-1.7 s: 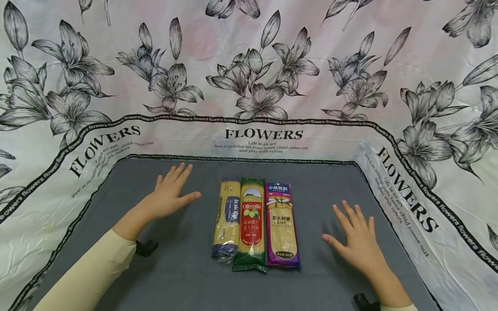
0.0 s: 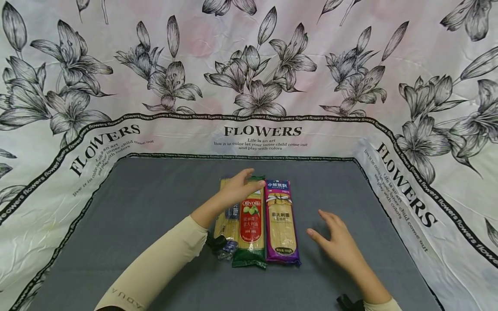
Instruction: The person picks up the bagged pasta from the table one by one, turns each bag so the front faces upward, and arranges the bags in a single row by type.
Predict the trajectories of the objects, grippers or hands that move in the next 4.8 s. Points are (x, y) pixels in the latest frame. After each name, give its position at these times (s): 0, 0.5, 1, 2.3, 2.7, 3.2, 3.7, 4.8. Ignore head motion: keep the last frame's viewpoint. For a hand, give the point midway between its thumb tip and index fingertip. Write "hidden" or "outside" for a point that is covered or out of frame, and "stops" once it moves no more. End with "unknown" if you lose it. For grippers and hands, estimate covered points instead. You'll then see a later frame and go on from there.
left hand: (263, 174) (275, 176) (279, 177) (284, 173) (281, 174) (279, 186) (274, 182) (281, 178)
right hand: (316, 218) (306, 220) (300, 222) (295, 241) stops

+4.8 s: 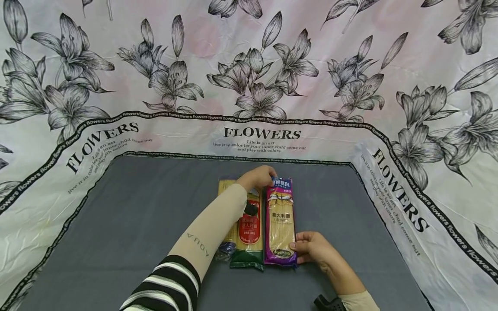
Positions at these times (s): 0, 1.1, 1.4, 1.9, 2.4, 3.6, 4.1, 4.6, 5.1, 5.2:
purple and pink spaghetti bag: (280, 220) (285, 212) (287, 211) (288, 210) (288, 208) (289, 205) (292, 201) (296, 200) stops
left hand: (280, 180) (277, 170) (281, 169) (278, 172) (283, 170) (285, 171) (288, 166) (295, 165) stops
right hand: (293, 242) (294, 230) (294, 230) (297, 227) (298, 227) (300, 220) (308, 217) (303, 215) (302, 220) (302, 220)

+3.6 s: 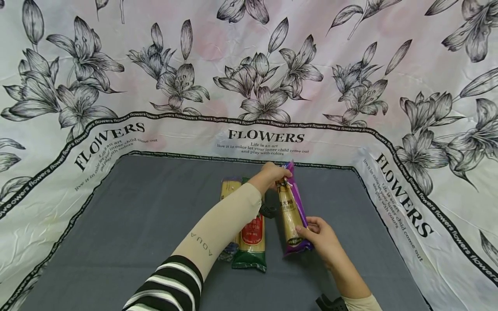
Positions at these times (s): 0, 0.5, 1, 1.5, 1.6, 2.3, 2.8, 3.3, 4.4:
purple and pink spaghetti bag: (293, 207) (295, 203) (299, 202) (300, 200) (300, 200) (298, 199) (294, 201) (294, 202) (293, 197)
left hand: (288, 174) (292, 168) (298, 167) (302, 167) (302, 167) (300, 165) (295, 167) (289, 168) (293, 162)

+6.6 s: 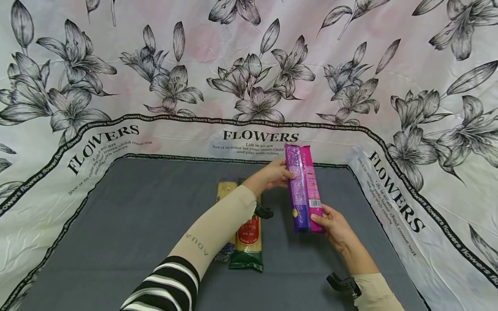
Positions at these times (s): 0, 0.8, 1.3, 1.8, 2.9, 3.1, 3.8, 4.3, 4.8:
left hand: (299, 170) (300, 174) (299, 181) (294, 181) (293, 182) (292, 183) (295, 181) (298, 181) (293, 180)

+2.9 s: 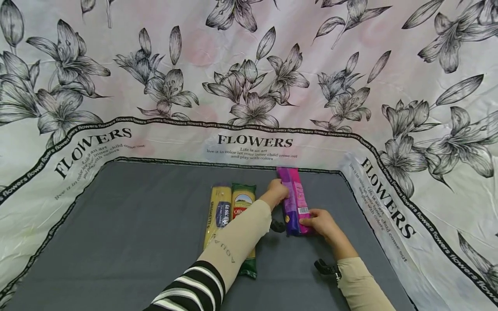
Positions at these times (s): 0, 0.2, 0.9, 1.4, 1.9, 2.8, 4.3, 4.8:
left hand: (287, 187) (287, 188) (289, 186) (292, 186) (288, 185) (259, 188) (246, 178) (242, 185)
right hand: (304, 217) (305, 217) (306, 217) (308, 214) (307, 213) (292, 218) (261, 238) (257, 243)

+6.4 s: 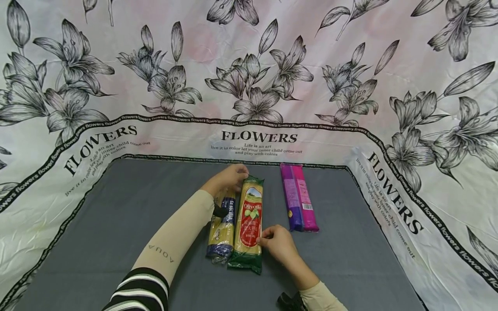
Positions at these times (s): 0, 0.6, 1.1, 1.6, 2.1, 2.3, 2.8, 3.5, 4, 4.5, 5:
green and red Olivoila spaghetti bag: (250, 224) (248, 222) (249, 218) (252, 210) (255, 209) (257, 208) (258, 205) (256, 202) (256, 196) (258, 195) (259, 192)
left hand: (253, 175) (247, 177) (245, 173) (244, 166) (250, 166) (251, 167) (257, 170) (259, 170) (259, 163) stops
right hand: (263, 238) (261, 237) (260, 234) (261, 224) (263, 221) (265, 220) (267, 217) (266, 214) (271, 211) (267, 218) (265, 214)

